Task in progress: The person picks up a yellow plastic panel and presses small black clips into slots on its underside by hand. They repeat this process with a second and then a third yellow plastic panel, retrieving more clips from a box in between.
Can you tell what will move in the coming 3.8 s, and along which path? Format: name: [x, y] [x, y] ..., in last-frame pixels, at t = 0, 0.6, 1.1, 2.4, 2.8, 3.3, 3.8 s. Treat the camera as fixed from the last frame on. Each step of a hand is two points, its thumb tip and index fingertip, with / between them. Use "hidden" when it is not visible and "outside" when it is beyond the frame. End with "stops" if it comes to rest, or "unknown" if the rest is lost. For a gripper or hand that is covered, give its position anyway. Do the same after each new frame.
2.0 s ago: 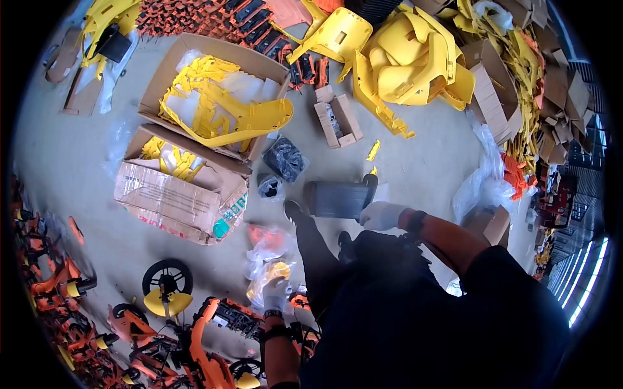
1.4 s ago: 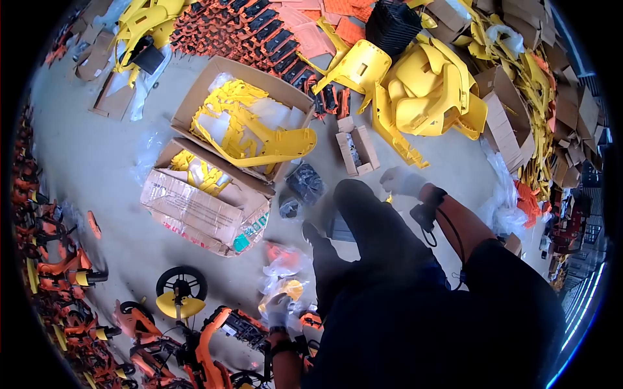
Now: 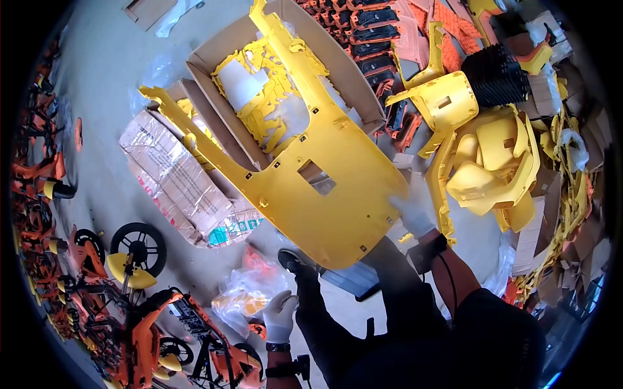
yellow plastic panel with two arms: [326, 194] [282, 269] [266, 289] [204, 315] [193, 246] [198, 234] [221, 251]
left hand: [293, 301]/[291, 294] [259, 329]/[269, 306] [261, 334]/[261, 315] [208, 388]/[202, 373] [215, 284]/[213, 277] [214, 274]/[212, 266] [256, 291]/[251, 280]
right hand: [392, 197]/[390, 181] [358, 236]/[350, 216] [334, 253]/[326, 238] [433, 268]/[427, 260] [400, 207]/[398, 201] [395, 202]/[397, 201] [379, 197]/[381, 195]

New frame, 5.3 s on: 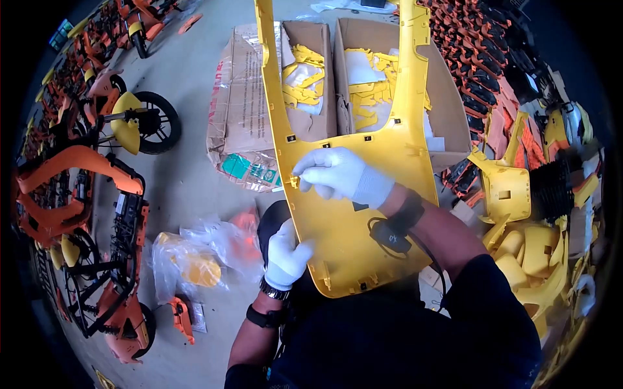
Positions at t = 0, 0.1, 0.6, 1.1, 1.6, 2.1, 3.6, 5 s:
yellow plastic panel with two arms: [360, 214] [346, 219] [347, 218] [352, 212] [351, 210] [348, 209] [370, 202] [385, 204]
left hand: [311, 238]/[309, 217] [309, 239]/[305, 218] [309, 235]/[306, 212] [308, 234]/[290, 199] [306, 235]/[290, 199] [306, 236]/[288, 198] [311, 233]/[295, 197] [318, 239]/[305, 198]
right hand: [308, 174]/[300, 176] [303, 178]/[296, 177] [304, 178]/[305, 176] [297, 179]/[300, 172] [304, 174]/[301, 170] [295, 182]/[295, 180] [433, 125]/[420, 114] [429, 152]/[430, 150]

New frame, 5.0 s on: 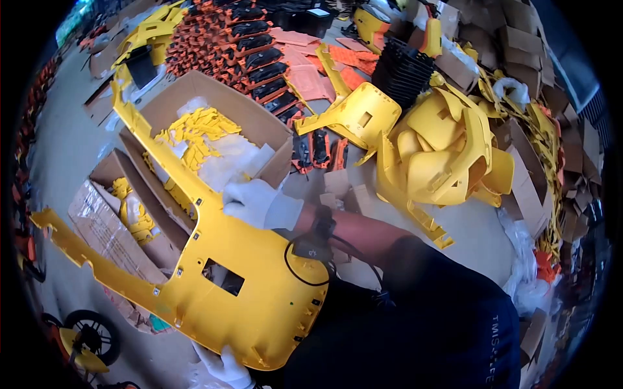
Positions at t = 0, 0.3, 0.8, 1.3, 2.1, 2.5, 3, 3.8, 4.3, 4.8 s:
yellow plastic panel with two arms: [238, 282] [247, 284] [246, 286] [238, 288] [232, 287] [229, 281] [213, 288] [210, 297] [205, 297] [203, 286]
left hand: [227, 348]/[195, 327] [227, 347]/[198, 333] [229, 352]/[200, 337] [221, 351]/[191, 335] [218, 344]/[190, 328] [212, 341]/[180, 327] [203, 338]/[172, 329] [204, 335]/[174, 326] [201, 335]/[186, 324] [203, 337]/[186, 324]
right hand: [228, 207]/[230, 202] [225, 218]/[226, 205] [217, 212]/[222, 207] [278, 178]/[274, 189] [340, 258]/[338, 252] [347, 233]/[347, 232] [257, 341]/[257, 341] [249, 354]/[243, 352] [252, 355]/[244, 352] [246, 328]/[241, 323]

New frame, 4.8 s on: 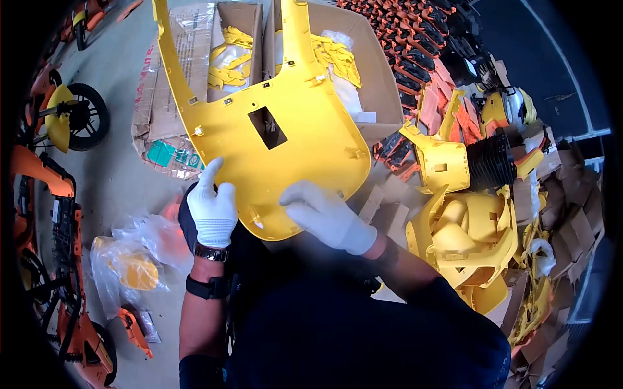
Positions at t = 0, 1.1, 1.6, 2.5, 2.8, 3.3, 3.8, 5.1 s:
yellow plastic panel with two arms: [277, 144] [285, 148] [311, 148] [405, 163] [497, 220] [511, 294] [430, 354] [420, 323]
left hand: [223, 185]/[217, 160] [220, 187]/[217, 168] [233, 176]/[224, 166] [331, 141]/[314, 124] [417, 149]/[415, 130] [475, 203]/[473, 176] [335, 137]/[327, 125] [291, 202]/[288, 191]
right hand: [294, 206]/[287, 200] [371, 163]/[367, 155] [358, 159]/[358, 154] [396, 204]/[380, 201] [465, 251]/[448, 236] [483, 320]/[483, 307] [421, 363]/[417, 361] [425, 262]/[426, 257]

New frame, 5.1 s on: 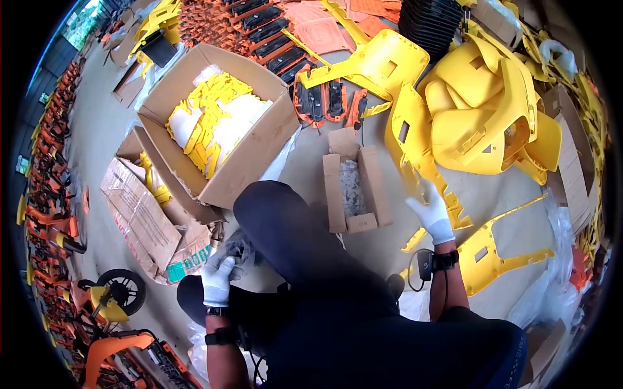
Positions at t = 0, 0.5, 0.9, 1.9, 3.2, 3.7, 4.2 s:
yellow plastic panel with two arms: [409, 136] [416, 116] [341, 73] [251, 262] [213, 272] [217, 267] [216, 266]
left hand: [229, 258]/[228, 249] [226, 253]/[227, 244] [186, 224]/[177, 203] [170, 292]/[143, 265] [189, 335]/[179, 324] [189, 328]/[183, 319] [187, 328]/[181, 318]
right hand: [415, 197]/[419, 186] [456, 63]/[461, 74] unknown

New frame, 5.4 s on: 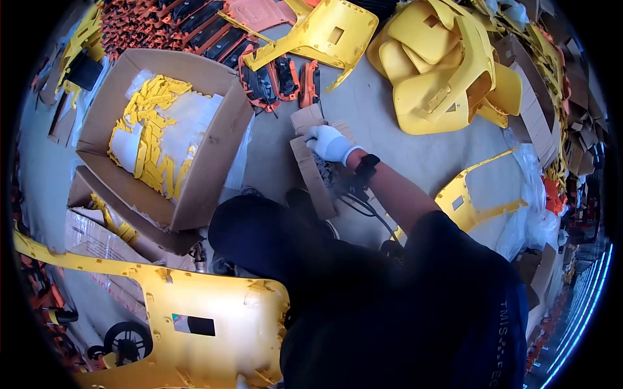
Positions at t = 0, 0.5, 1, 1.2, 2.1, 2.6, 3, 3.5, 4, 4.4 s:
yellow plastic panel with two arms: [209, 326] [212, 333] [203, 321] [199, 322] [200, 319] [200, 316] [200, 311] [200, 312] [196, 320] [198, 317]
handful of small clips: hidden hidden hidden [319, 163] [243, 321] [246, 320] [244, 313] stops
left hand: [240, 378]/[226, 377] [240, 375]/[226, 368] [229, 379]/[214, 372] [225, 379]/[211, 371] [218, 363]/[205, 353] stops
right hand: [305, 146]/[303, 144] [325, 195]/[325, 192] [330, 190]/[327, 185] [320, 170]/[317, 170] [233, 301]/[224, 302] [245, 310]/[243, 308] [258, 290]/[252, 285] [260, 291]/[254, 284] [253, 282]/[235, 258] [253, 319]/[244, 313]

